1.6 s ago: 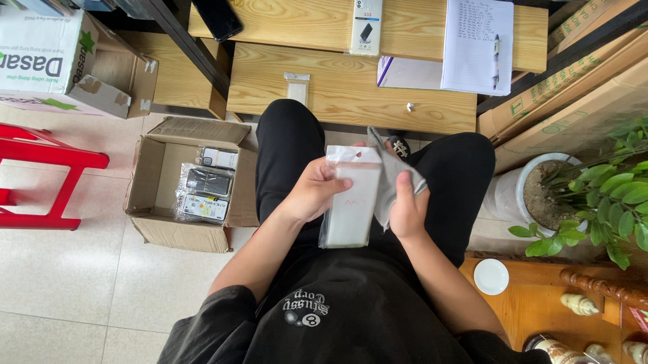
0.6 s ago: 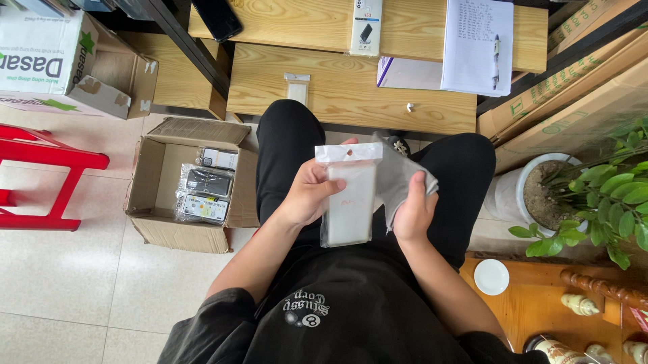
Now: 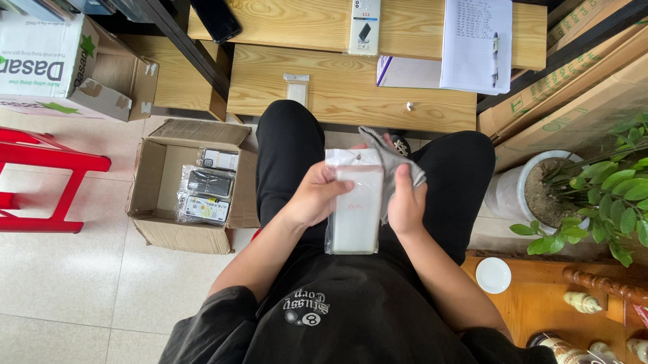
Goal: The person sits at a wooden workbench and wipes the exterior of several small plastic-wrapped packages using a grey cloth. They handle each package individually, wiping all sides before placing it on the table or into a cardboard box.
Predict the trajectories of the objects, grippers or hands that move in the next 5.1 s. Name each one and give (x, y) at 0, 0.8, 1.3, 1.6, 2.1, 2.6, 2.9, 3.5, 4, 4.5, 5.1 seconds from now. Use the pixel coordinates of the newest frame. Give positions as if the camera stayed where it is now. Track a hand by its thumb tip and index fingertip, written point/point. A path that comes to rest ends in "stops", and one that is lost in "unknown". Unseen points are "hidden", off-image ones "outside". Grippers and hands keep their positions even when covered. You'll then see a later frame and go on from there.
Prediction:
clear phone case in plastic bag: (354, 203) (339, 150) (362, 138) (361, 200) (360, 165) (334, 130) (363, 166) (335, 133) (321, 135) (320, 138) (335, 136)
grey cloth: (395, 170) (383, 181) (367, 176) (385, 151) (410, 153) (369, 187) (399, 153) (401, 171) (374, 189) (378, 182) (383, 167)
left hand: (361, 183)/(368, 170) (332, 154)/(334, 128) (334, 155)/(367, 151) (358, 184)/(377, 167) (352, 188)/(356, 154) (335, 153)/(335, 127) (362, 179)/(367, 156) (355, 157)/(348, 134) (343, 149)/(340, 135) (341, 154)/(339, 141) (349, 161)/(339, 136)
right hand: (397, 163)/(382, 150) (392, 199)/(381, 170) (339, 216)/(336, 179) (359, 190)/(361, 145) (420, 139)/(413, 124) (373, 209)/(366, 172) (404, 175)/(394, 135) (426, 171)/(414, 142) (387, 191)/(388, 160) (389, 189)/(391, 155) (381, 180)/(392, 160)

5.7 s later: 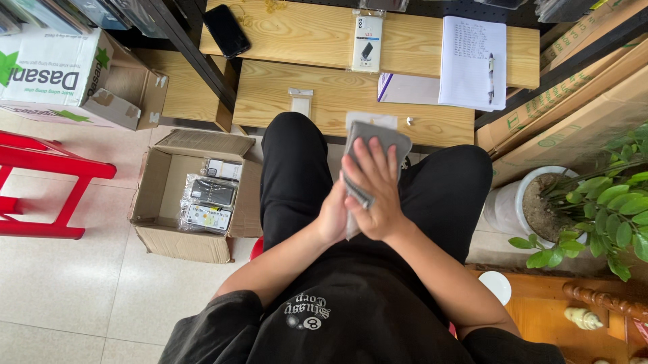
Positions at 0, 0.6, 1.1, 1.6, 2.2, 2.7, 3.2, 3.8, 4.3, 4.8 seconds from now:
clear phone case in plastic bag: (362, 170) (336, 144) (368, 168) (365, 190) (347, 159) (353, 166) (348, 161) (343, 138) (361, 193) (361, 129)
grey cloth: (375, 157) (387, 165) (371, 165) (402, 151) (371, 181) (404, 166) (375, 168) (343, 192) (364, 144) (348, 156)
left hand: (342, 161)/(381, 172) (337, 166)/(334, 129) (344, 177)/(367, 156) (351, 193)/(363, 152) (343, 182)/(340, 136) (345, 179)/(348, 146) (349, 175)/(351, 145) (308, 128)/(336, 109) (349, 179)/(366, 150) (355, 177)/(356, 159)
right hand: (347, 205)/(344, 161) (392, 202)/(383, 157) (347, 204)/(347, 161) (414, 133)/(400, 125) (375, 207)/(369, 167) (415, 163)/(416, 144) (381, 189)/(371, 155) (320, 234)/(313, 198) (359, 167)/(354, 129) (335, 200)/(324, 163)

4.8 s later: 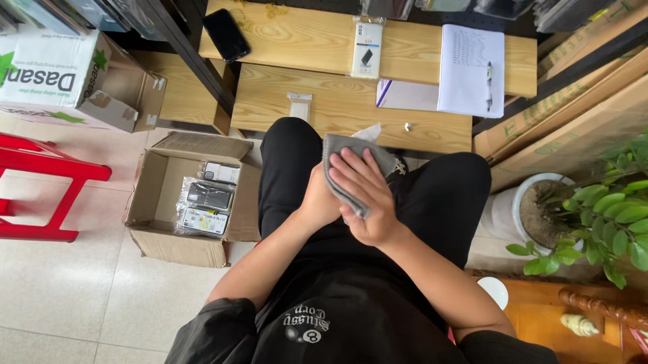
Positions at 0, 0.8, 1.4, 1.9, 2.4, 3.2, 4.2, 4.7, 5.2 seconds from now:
clear phone case in plastic bag: (364, 140) (356, 188) (349, 212) (347, 215) (340, 200) (343, 189) (357, 210) (351, 219) (351, 205)
grey cloth: (352, 169) (390, 174) (369, 171) (372, 174) (398, 189) (391, 182) (394, 183) (366, 179) (397, 175)
left hand: (357, 187)/(359, 169) (354, 193)/(366, 168) (360, 211)/(369, 174) (358, 207)/(368, 186) (346, 192)/(351, 149) (338, 176)/(339, 160) (363, 190)/(362, 187) (365, 208)/(371, 195) (349, 199)/(362, 171)
right hand: (338, 212)/(328, 175) (389, 157)/(376, 158) (370, 214)/(356, 178) (374, 222)/(354, 189) (427, 180)/(402, 176) (412, 172)/(392, 163) (419, 193)/(395, 159) (361, 220)/(353, 182) (419, 174)/(403, 155)

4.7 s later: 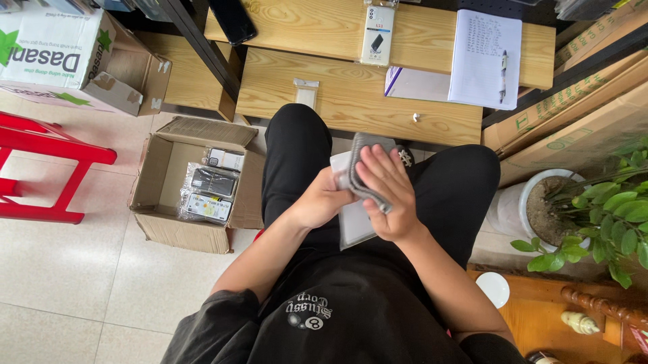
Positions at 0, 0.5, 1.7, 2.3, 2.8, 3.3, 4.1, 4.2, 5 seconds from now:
clear phone case in plastic bag: (354, 207) (354, 193) (355, 202) (347, 143) (365, 214) (338, 125) (370, 213) (363, 214) (368, 203)
grey cloth: (371, 167) (402, 164) (387, 172) (365, 187) (380, 164) (343, 199) (388, 168) (383, 168) (381, 175)
left hand: (369, 197)/(375, 183) (352, 188)/(367, 159) (359, 191)/(376, 157) (322, 125)/(351, 126) (371, 194)/(387, 169) (320, 117)/(337, 103) (383, 207)/(389, 166) (376, 199)/(390, 177) (357, 204)/(383, 191)
right hand: (364, 208)/(357, 170) (425, 163)/(409, 143) (394, 195)/(377, 164) (345, 235)/(337, 194) (384, 179)/(386, 140) (350, 251)/(333, 199) (412, 203)/(391, 152) (399, 213)/(374, 164) (376, 207)/(364, 172)

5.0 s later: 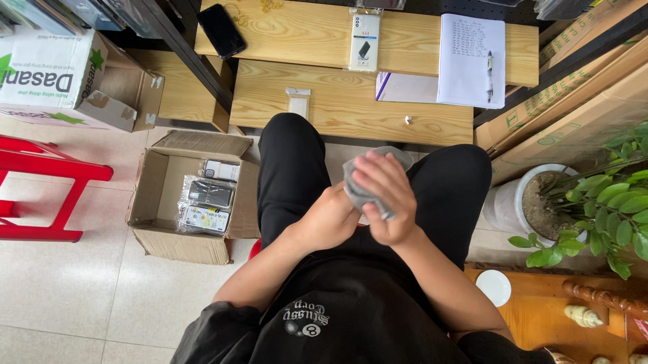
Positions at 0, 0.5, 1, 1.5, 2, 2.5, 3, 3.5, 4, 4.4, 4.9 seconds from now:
clear phone case in plastic bag: (361, 207) (355, 194) (350, 213) (338, 173) (342, 178) (350, 188) (333, 166) (350, 147) (369, 213) (334, 160) (357, 199)
grey cloth: (371, 180) (402, 170) (370, 174) (396, 185) (365, 209) (398, 181) (375, 196) (352, 196) (381, 168) (365, 212) (379, 175)
left hand: (351, 209)/(376, 195) (349, 201)/(366, 153) (351, 209)/(365, 169) (329, 159)/(332, 147) (338, 162)/(340, 150) (340, 170)/(346, 158) (320, 152)/(347, 144) (328, 152)/(366, 153) (378, 199)/(383, 163) (324, 150)/(328, 129) (359, 190)/(354, 157)
right hand: (367, 211)/(354, 178) (423, 173)/(407, 157) (372, 216)/(354, 183) (417, 178)/(392, 179) (370, 226)/(357, 193) (417, 173)/(395, 155) (380, 180)/(362, 179) (335, 240)/(327, 195) (390, 183)/(386, 139) (380, 241)/(353, 194) (392, 198)/(370, 161)

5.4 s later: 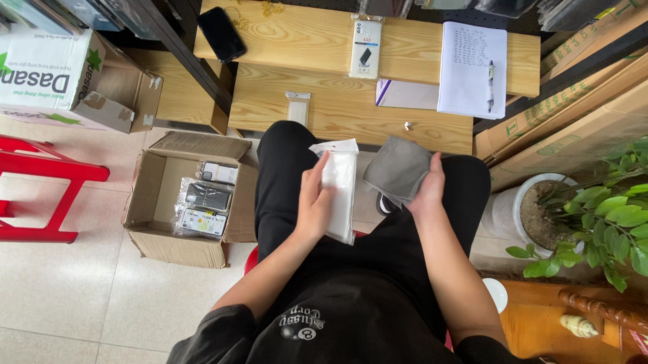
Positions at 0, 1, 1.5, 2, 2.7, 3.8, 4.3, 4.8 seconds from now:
clear phone case in plastic bag: (338, 190) outside outside outside stops
clear phone case in plastic bag: (298, 110) (298, 110) (298, 110) (298, 110) (298, 92) (414, 56) (393, 47) (345, 32)
grey cloth: (397, 170) (400, 140) (397, 139) (421, 65) (429, 48) (449, 21) (403, 40) (383, 108)
left hand: (329, 196)/(325, 160) (341, 34)/(344, 2) (349, 28)/(346, 5) (302, 67)/(296, 66) (303, 107)/(299, 102) (402, 98)/(412, 40) (375, 57)/(390, 41) (343, 33)/(338, 18)
right hand: (438, 153)/(413, 148) (438, 133)/(416, 129) (435, 132)/(412, 128) (450, 51)/(440, 54) (470, 28)/(456, 29) (443, 46)/(446, 12) (378, 77)/(381, 42) (400, 101)/(398, 97)

